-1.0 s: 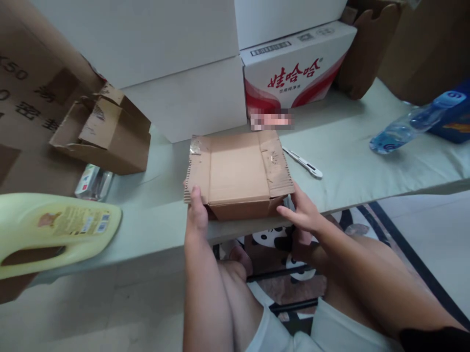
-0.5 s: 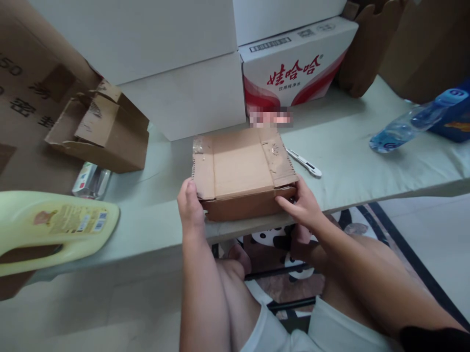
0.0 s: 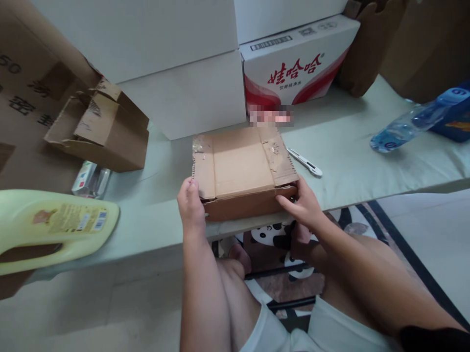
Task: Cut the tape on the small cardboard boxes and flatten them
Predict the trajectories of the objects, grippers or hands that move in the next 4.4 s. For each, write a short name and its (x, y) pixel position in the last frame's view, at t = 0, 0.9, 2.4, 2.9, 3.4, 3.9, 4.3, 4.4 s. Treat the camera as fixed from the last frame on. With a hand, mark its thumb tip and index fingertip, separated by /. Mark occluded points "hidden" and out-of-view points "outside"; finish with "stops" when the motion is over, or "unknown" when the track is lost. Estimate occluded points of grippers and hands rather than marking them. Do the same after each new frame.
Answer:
small brown cardboard box: (242, 173) (242, 174) (242, 174) (254, 183) (244, 196) (235, 181) (235, 176) (237, 180)
right hand: (278, 196)/(281, 181) (278, 196)/(281, 183) (278, 196)/(282, 181) (302, 180)/(296, 177) (304, 174)/(300, 173) (291, 178)/(289, 172) (288, 179)/(288, 182) (289, 182)/(287, 184)

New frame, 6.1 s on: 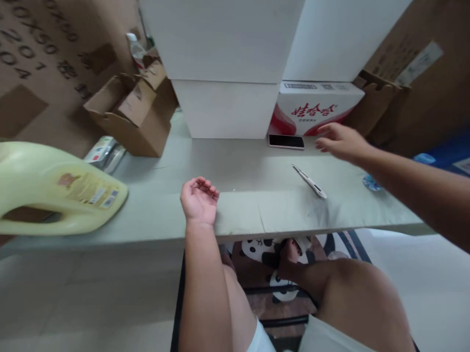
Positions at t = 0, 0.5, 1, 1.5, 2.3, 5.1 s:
small brown cardboard box: (132, 115) (132, 115) (158, 132) (275, 194) (275, 200) hidden
left hand: (195, 179)/(200, 182) (166, 186)/(171, 188) (147, 198)/(151, 200) (211, 181)/(223, 173) (255, 177)/(260, 169) unknown
right hand: (304, 145)/(302, 137) (152, 155)/(142, 145) (164, 151)/(162, 154) (316, 204)/(314, 206) (334, 205)/(320, 199) (314, 198)/(307, 189)

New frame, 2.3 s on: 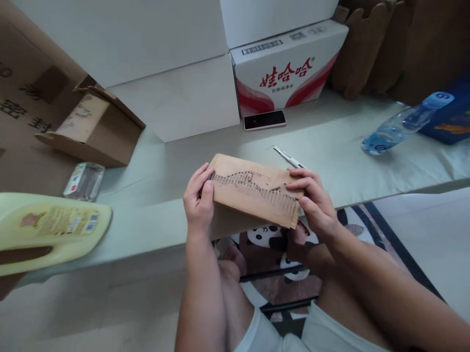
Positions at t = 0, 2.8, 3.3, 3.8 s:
small brown cardboard box: (255, 193) hidden hidden (248, 185)
white utility knife: (291, 159) (294, 172) (307, 239) (307, 234)
right hand: (300, 197)/(287, 191) (296, 184)/(290, 173) (310, 249)/(292, 241) (306, 240)/(288, 233)

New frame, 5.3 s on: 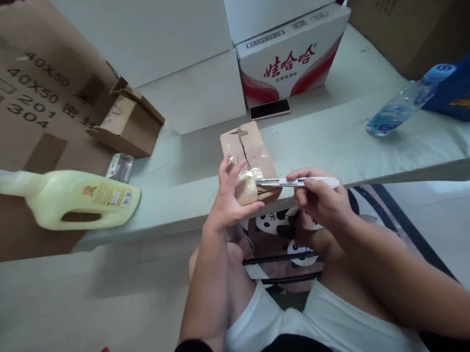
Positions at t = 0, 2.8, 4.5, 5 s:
small brown cardboard box: (248, 164) (235, 161) hidden (320, 45)
white utility knife: (300, 182) hidden (260, 172) (260, 172)
left hand: (263, 209)/(244, 161) (190, 172)/(198, 175) (197, 153)/(203, 157) (199, 152)/(205, 156)
right hand: (301, 177)/(288, 180) (299, 151)/(299, 146) unknown

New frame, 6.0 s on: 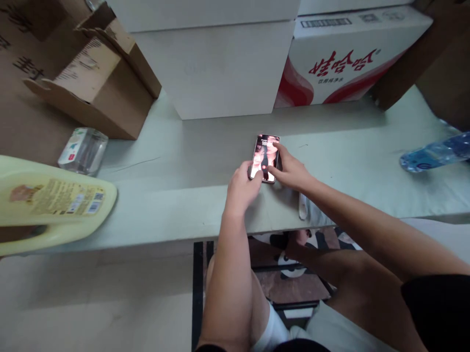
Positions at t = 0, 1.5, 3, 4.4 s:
left hand: (259, 172)/(257, 164) (239, 166)/(242, 168) (239, 175)/(234, 177) (240, 173)/(237, 175)
right hand: (266, 168)/(272, 146) (271, 178)/(264, 144) (269, 164)/(264, 146) (273, 166)/(269, 145)

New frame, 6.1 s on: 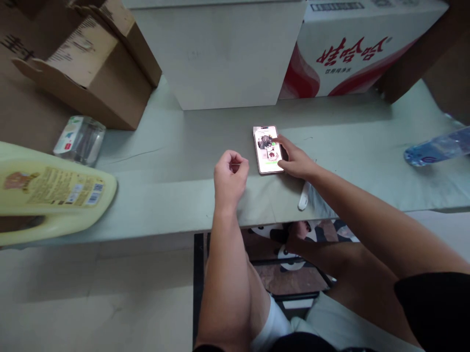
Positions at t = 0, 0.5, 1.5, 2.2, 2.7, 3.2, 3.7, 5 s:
smartphone: (268, 150) (268, 150) (269, 149) (268, 149) (268, 149) (269, 150) (268, 150) (251, 143)
left hand: (246, 162)/(243, 165) (245, 162)/(242, 165) (244, 163)/(241, 165) (244, 162)/(242, 164) (243, 166)/(240, 167) (243, 165)/(244, 165) (243, 166)/(242, 165) (227, 168)/(223, 169)
right hand: (280, 165)/(270, 141) (280, 165)/(269, 142) (278, 166)/(268, 144) (280, 163)/(269, 144) (279, 163)/(268, 144) (279, 164)/(269, 144) (278, 163)/(269, 144) (252, 160)/(258, 133)

